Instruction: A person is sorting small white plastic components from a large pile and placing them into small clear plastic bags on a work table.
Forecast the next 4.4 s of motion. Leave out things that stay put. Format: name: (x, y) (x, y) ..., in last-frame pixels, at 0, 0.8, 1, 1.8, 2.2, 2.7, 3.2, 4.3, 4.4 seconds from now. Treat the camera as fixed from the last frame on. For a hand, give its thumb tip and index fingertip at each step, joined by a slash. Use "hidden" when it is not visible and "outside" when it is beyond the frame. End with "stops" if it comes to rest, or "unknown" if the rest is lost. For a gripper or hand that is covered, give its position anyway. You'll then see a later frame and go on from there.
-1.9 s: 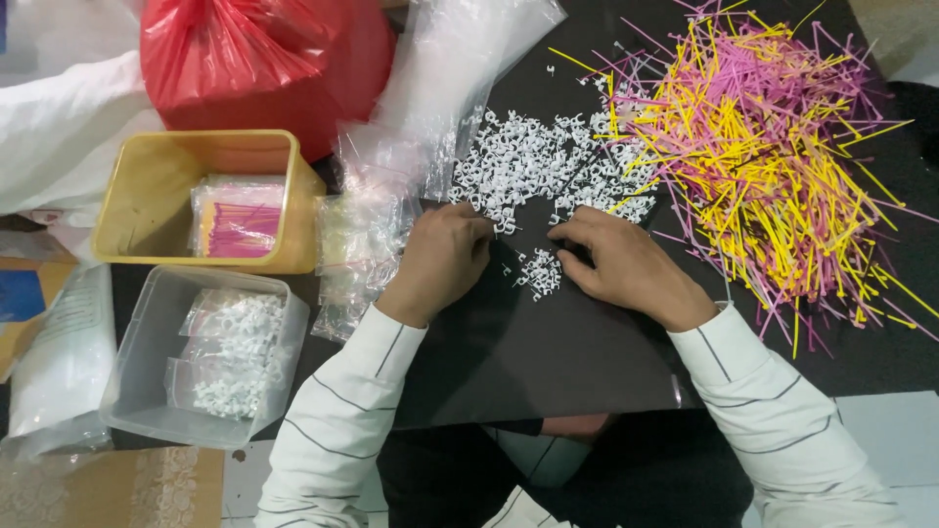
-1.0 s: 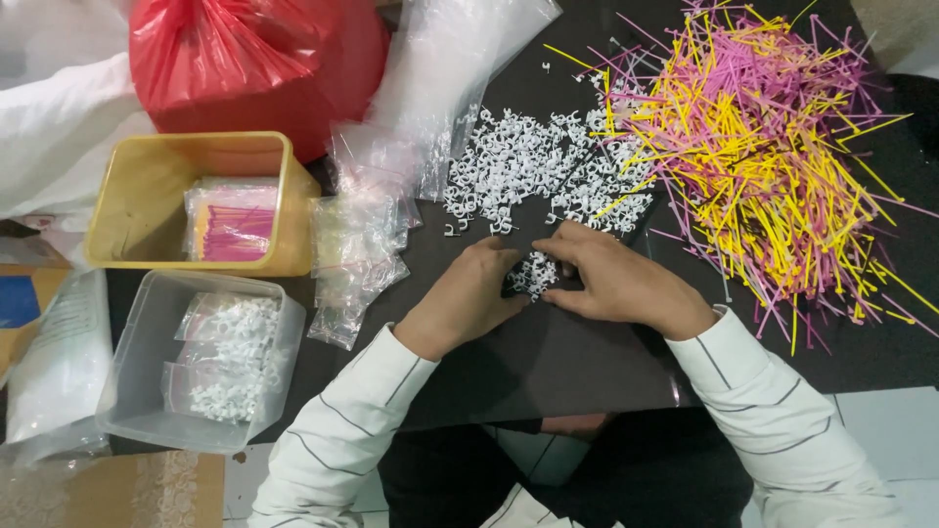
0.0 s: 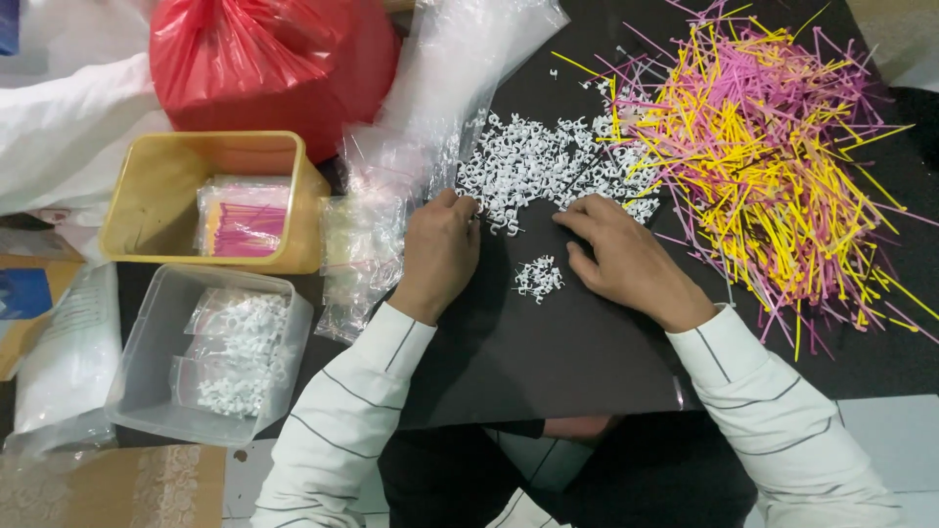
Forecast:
small clear zip bag: hidden hidden hidden hidden hidden hidden hidden (369, 235) (401, 216)
left hand: (471, 228)/(471, 217) (483, 212)/(492, 208) (486, 205)/(495, 204) (480, 216)/(492, 213) (504, 248)/(511, 248) (510, 277)/(516, 271) (430, 226)/(418, 206) (364, 252)/(364, 239) (396, 233)/(397, 226)
right hand: (567, 245)/(555, 217) (558, 230)/(554, 211) (542, 222)/(526, 202) (535, 228)/(511, 214) (550, 244)/(527, 242) (553, 290)/(532, 245) (502, 265)/(500, 243) (376, 242)/(370, 237) (408, 219)/(400, 198)

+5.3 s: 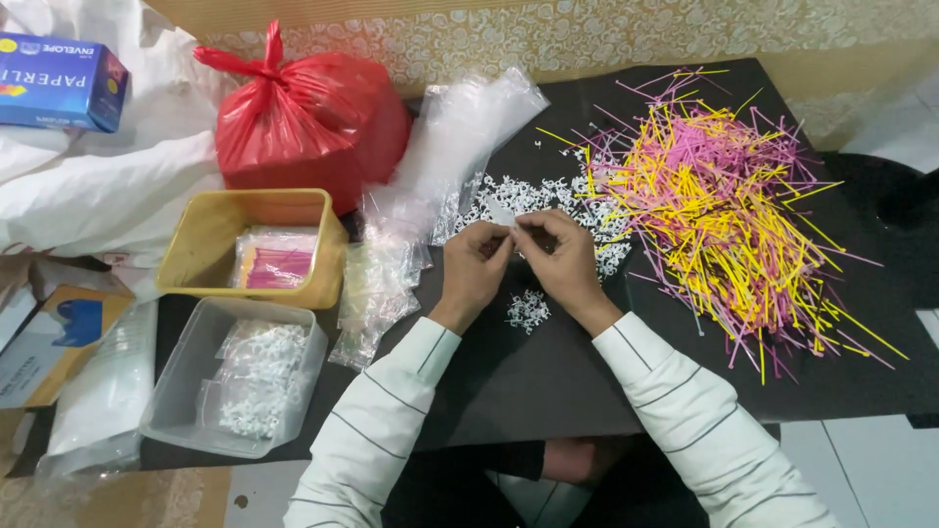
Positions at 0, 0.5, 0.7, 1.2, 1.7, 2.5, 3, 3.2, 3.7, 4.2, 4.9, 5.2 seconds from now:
small clear zip bag: (503, 217) (513, 231) (508, 230) (503, 238) (488, 248) (487, 243) (482, 252) (483, 254) (482, 262) (500, 254) (499, 261) (504, 265)
left hand: (512, 234)/(514, 231) (514, 243)/(513, 232) (516, 239)/(508, 228) (497, 246)/(492, 240) (484, 247)/(496, 235) (518, 261)/(512, 228) (514, 265)/(517, 246) (514, 276)/(516, 251) (513, 281)/(513, 255) (514, 274)/(507, 241) (510, 285)/(506, 247) (512, 287)/(510, 248)
right hand: (514, 230)/(516, 220) (508, 240)/(516, 221) (502, 244)/(510, 224) (519, 242)/(520, 246) (500, 274)/(492, 259) (506, 249)/(501, 247) (505, 261)/(502, 265) (505, 261)/(501, 266) (506, 264)/(501, 265) (533, 330)/(494, 309) (529, 309)/(516, 305) (543, 290)/(539, 275)

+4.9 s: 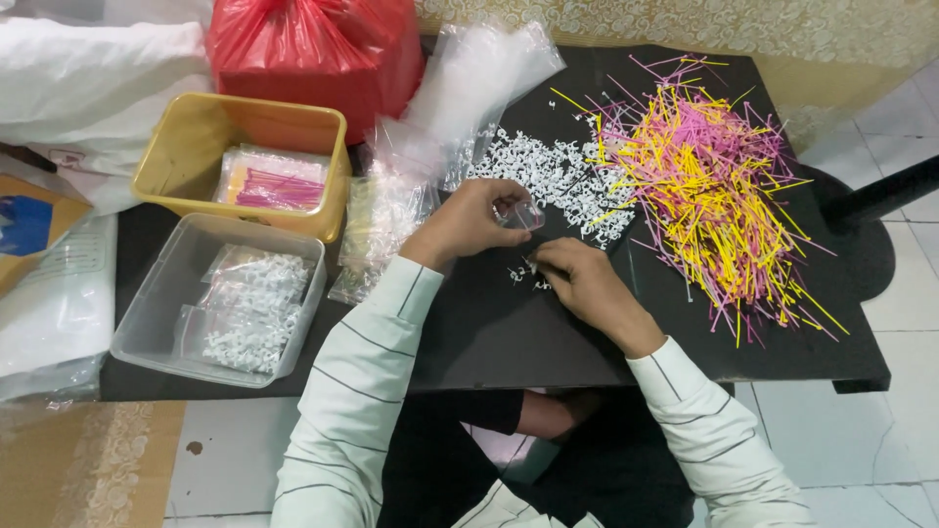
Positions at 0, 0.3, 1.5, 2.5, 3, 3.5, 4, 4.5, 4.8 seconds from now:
small clear zip bag: (519, 214) (525, 219) (526, 209) (531, 209) (534, 215) (539, 217) (535, 219) (538, 217) (546, 215)
left hand: (529, 239)/(527, 201) (532, 241)/(531, 202) (539, 232)/(537, 200) (544, 231)/(539, 199) (550, 237)/(545, 200) (554, 240)/(552, 203) (556, 242)/(554, 206) (549, 234)/(548, 199) (558, 236)/(556, 202)
right hand: (541, 266)/(528, 261) (557, 248)/(554, 233) (573, 233)/(563, 220) (545, 276)/(531, 275) (568, 248)/(563, 233) (557, 209)/(552, 194) (558, 219)/(547, 203) (528, 300)/(527, 259) (537, 284)/(533, 283)

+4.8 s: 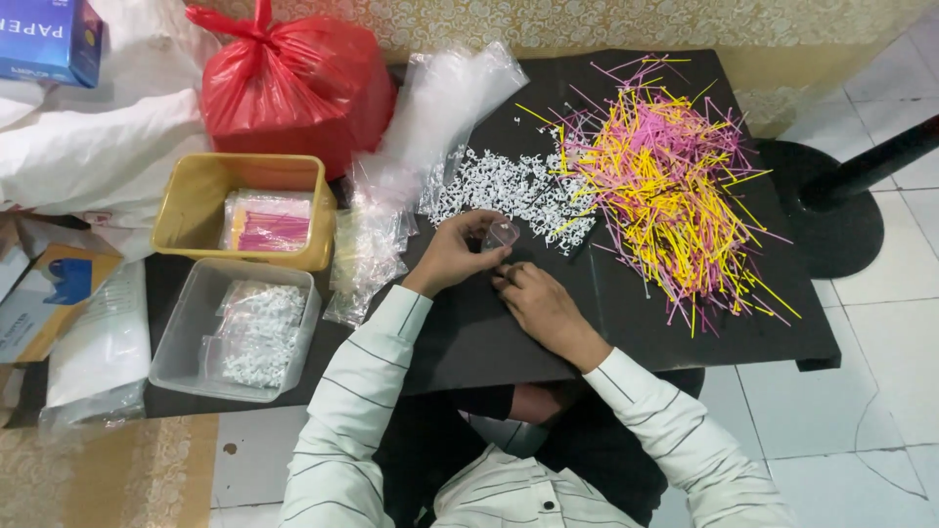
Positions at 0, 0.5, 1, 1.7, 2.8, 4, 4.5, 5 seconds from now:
small bunch of white plastic clips: (502, 279) (506, 287) (510, 290) (510, 290) (516, 288) (490, 249) stops
right hand: (501, 294)/(499, 292) (513, 303)/(505, 300) (535, 265)/(530, 252) (523, 279)/(521, 259) (520, 301)/(518, 302) (535, 299)/(533, 284) (539, 267)/(541, 261) (523, 248)/(523, 241)

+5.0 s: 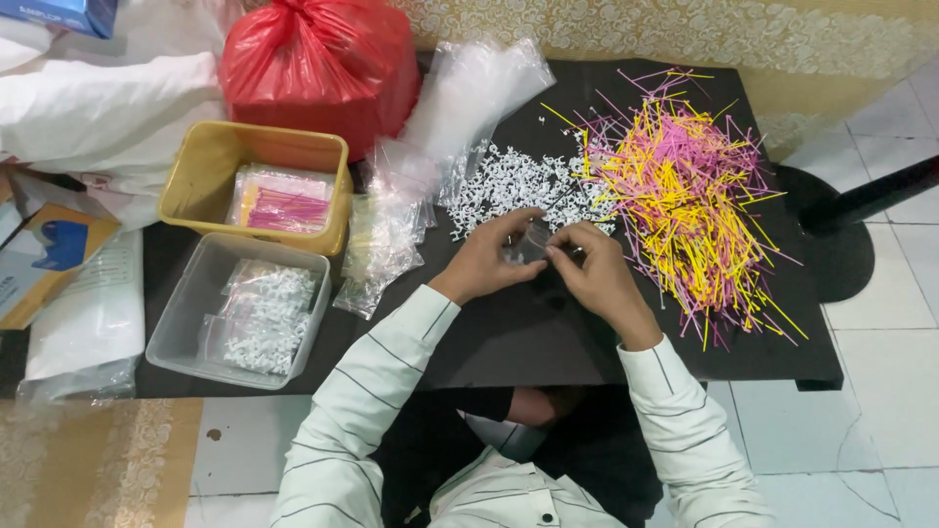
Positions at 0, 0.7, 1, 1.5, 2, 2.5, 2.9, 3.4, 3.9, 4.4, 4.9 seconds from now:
small bunch of white plastic clips: (516, 254) (534, 267) (529, 267) (528, 275) (462, 308) hidden hidden hidden hidden hidden hidden
small clear zip bag: (527, 245) (526, 260) (523, 261) (522, 265) (456, 291) (258, 299) stops
left hand: (546, 267)/(545, 212) (512, 252)/(509, 247) (510, 254)/(508, 250) (510, 268)/(509, 255) (438, 294)/(432, 289) (222, 316)/(202, 295) (435, 265)/(434, 243) (470, 260)/(475, 250) (473, 261)/(476, 244) (461, 245)/(470, 235) (463, 245)/(466, 236)
right hand: (550, 251)/(550, 245) (554, 261)/(548, 250) (544, 271)/(539, 266) (530, 276)/(538, 268) (472, 297)/(473, 284) (301, 311)/(297, 291) (500, 232)/(499, 220) (498, 236)/(493, 226) (497, 241)/(487, 232) (500, 237)/(490, 232) (498, 229)/(490, 216)

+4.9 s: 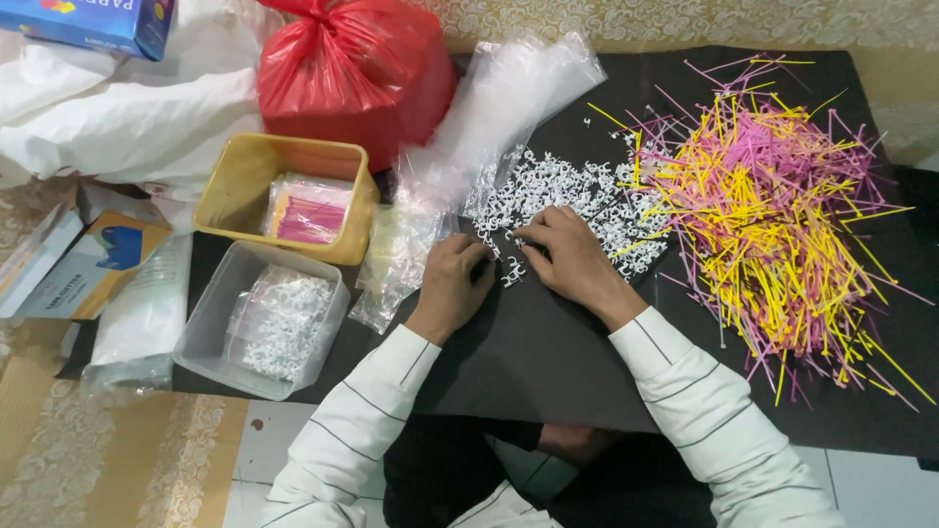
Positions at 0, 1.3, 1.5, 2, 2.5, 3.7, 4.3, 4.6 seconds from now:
small bunch of white plastic clips: (512, 271) (511, 274) (516, 282) (524, 291) stops
left hand: (488, 265)/(490, 256) (496, 280)/(508, 261) (505, 285)/(517, 270) (524, 277)/(540, 264) (535, 249)/(546, 238) (522, 228)/(525, 227) stops
right hand: (526, 249)/(517, 235) (570, 230)/(558, 221) (565, 237)/(556, 227) (562, 245)/(554, 232) (562, 243)/(559, 236) (560, 235)/(557, 224) (561, 235)/(558, 223) (558, 225)/(556, 217)

